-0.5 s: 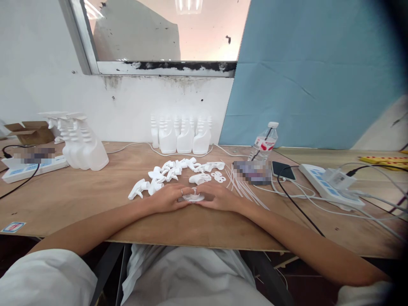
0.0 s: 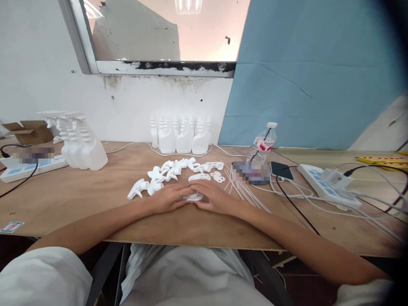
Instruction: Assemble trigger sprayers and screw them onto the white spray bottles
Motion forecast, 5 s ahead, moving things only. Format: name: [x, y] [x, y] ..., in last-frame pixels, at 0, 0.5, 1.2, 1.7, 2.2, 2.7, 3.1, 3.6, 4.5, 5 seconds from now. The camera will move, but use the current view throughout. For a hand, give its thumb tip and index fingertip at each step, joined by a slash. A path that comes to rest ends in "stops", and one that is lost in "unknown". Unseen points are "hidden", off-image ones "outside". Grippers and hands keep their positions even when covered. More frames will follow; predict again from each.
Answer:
thin translucent dip tube: hidden hidden [245, 170] [244, 137] [231, 151] [230, 153] [229, 159] [237, 163] [211, 151] [193, 166]
left hand: [188, 202]/[193, 195] [189, 202]/[193, 193] [189, 202]/[193, 192] [189, 202]/[192, 191] [188, 203]/[192, 193] [189, 203]/[194, 184] stops
right hand: [196, 201]/[187, 190] [225, 170]/[230, 175] [236, 160]/[231, 152] [222, 158]/[219, 159] [206, 175]/[204, 178] [206, 177]/[204, 180] [207, 179]/[205, 183] [207, 186]/[203, 189] [195, 185]/[196, 189] [201, 181]/[195, 173]

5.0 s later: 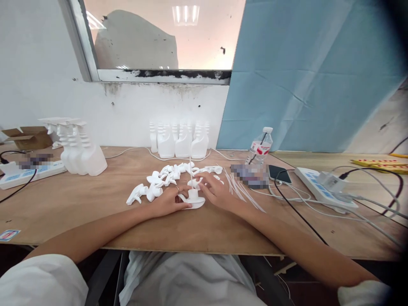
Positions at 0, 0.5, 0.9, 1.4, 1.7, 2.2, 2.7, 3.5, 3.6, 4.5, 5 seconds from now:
white trigger sprayer head: [194, 201] [209, 181] [261, 146] [267, 145] [269, 144] [266, 144] [217, 127] [186, 135] [183, 134] [185, 136] [186, 137]
thin translucent dip tube: [191, 171] [209, 158] [228, 149] [227, 146] [226, 147] [225, 148] hidden hidden hidden hidden hidden
white spray bottle: [166, 144] [168, 144] [166, 147] [170, 142] [173, 143] [175, 146] [185, 168] [181, 178] [180, 179] [183, 180] [183, 181]
left hand: [191, 207]/[193, 190] [174, 141]/[172, 136] [167, 149]/[163, 142] [164, 148]/[166, 141] [163, 145]/[168, 138] [164, 146]/[169, 141] [181, 170]/[185, 158] [181, 130]/[186, 127] [182, 133]/[187, 127] [182, 135]/[186, 130] [182, 135]/[186, 132]
right hand: [200, 185]/[193, 178] [211, 182]/[205, 172] [247, 150]/[246, 145] [255, 147]/[248, 145] [257, 147]/[249, 144] [255, 148]/[250, 144] [211, 136]/[211, 131] [191, 142]/[183, 144] [189, 143]/[183, 144] [185, 144]/[183, 142] [186, 146]/[185, 144]

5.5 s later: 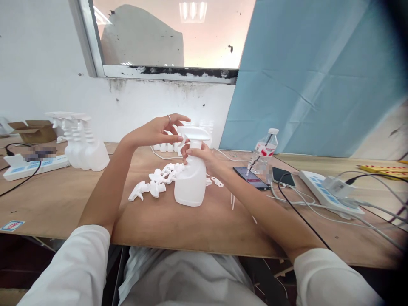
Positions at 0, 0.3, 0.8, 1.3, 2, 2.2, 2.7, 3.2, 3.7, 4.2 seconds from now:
white trigger sprayer head: [195, 134] [200, 135] [197, 116] [98, 119] [94, 120] stops
white spray bottle: [191, 181] [194, 183] [174, 157] [110, 154] stops
white trigger sprayer head: [201, 182] [201, 182] [201, 182] [201, 182] [201, 182] [204, 182] [199, 187] [202, 194] stops
small white ring gasket: hidden hidden hidden hidden hidden [220, 179] [217, 179] [203, 189] hidden hidden
right hand: [186, 152]/[186, 148] [189, 156]/[186, 154] [202, 148]/[196, 131] [218, 172]/[214, 174] [221, 181]/[216, 183] [222, 185]/[217, 182] [216, 180]/[216, 181] [205, 189]/[199, 189] [204, 199]/[198, 191] [202, 202]/[196, 190]

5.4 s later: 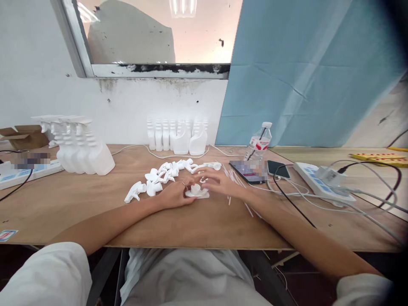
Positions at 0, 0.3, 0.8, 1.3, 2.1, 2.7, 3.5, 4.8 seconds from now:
thin translucent dip tube: hidden hidden [239, 186] [235, 179] [214, 169] [211, 162] [224, 156] [209, 150]
right hand: [202, 183]/[195, 178] [226, 168]/[224, 169] [229, 172]/[231, 173] [228, 174]/[232, 171] [215, 166]/[214, 166] [205, 179]/[206, 185] [197, 180]/[197, 184] [194, 178]/[197, 181]

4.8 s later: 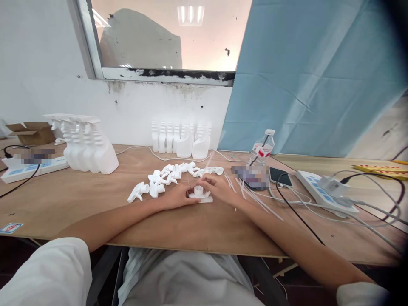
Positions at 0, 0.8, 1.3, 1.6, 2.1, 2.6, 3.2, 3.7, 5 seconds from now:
white trigger sprayer head: [200, 196] [216, 158] [250, 146] [281, 136] [295, 136] [299, 136] [293, 137] [239, 137] [198, 133]
thin translucent dip tube: [214, 154] hidden hidden [239, 142] [239, 137] [240, 136] [236, 139] hidden hidden
white spray bottle: [184, 145] [184, 145] [185, 144] [186, 144] [182, 143] [182, 148] [183, 145] [200, 163] [190, 175]
left hand: [200, 202]/[202, 188] [216, 161]/[228, 140] [186, 146]/[179, 133] [182, 150]/[181, 144] [168, 148]/[171, 141] [170, 150]/[173, 145] [170, 148]/[173, 143] [191, 166]/[197, 158] [195, 129]/[189, 132]
right hand: [198, 181]/[200, 185] [220, 162]/[217, 156] unknown

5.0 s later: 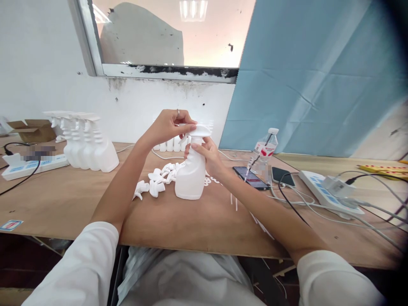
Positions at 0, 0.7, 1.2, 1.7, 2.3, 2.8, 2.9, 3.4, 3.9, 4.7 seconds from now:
white trigger sprayer head: [200, 131] [199, 132] [199, 132] [198, 131] [199, 132] [200, 132] [200, 132] [203, 134] [179, 108] [102, 118]
white spray bottle: [191, 175] [190, 175] [190, 176] [190, 175] [190, 176] [191, 177] [192, 179] [196, 180] [180, 154] [114, 155]
left hand: [196, 127]/[190, 131] [195, 128]/[189, 131] [195, 128]/[188, 132] [196, 128]/[188, 131] [195, 128]/[187, 132] [198, 129]/[190, 132] [197, 129]/[192, 130] [184, 171]/[185, 164] [172, 161]/[170, 152] [117, 159]/[106, 157]
right hand: [195, 143]/[197, 138] [195, 144]/[196, 136] [195, 143]/[196, 137] [195, 142]/[196, 138] [194, 143]/[193, 137] [192, 143]/[192, 143] [190, 145]/[191, 145] [194, 153]/[191, 151] [201, 139]/[199, 124] [217, 176]/[214, 177]

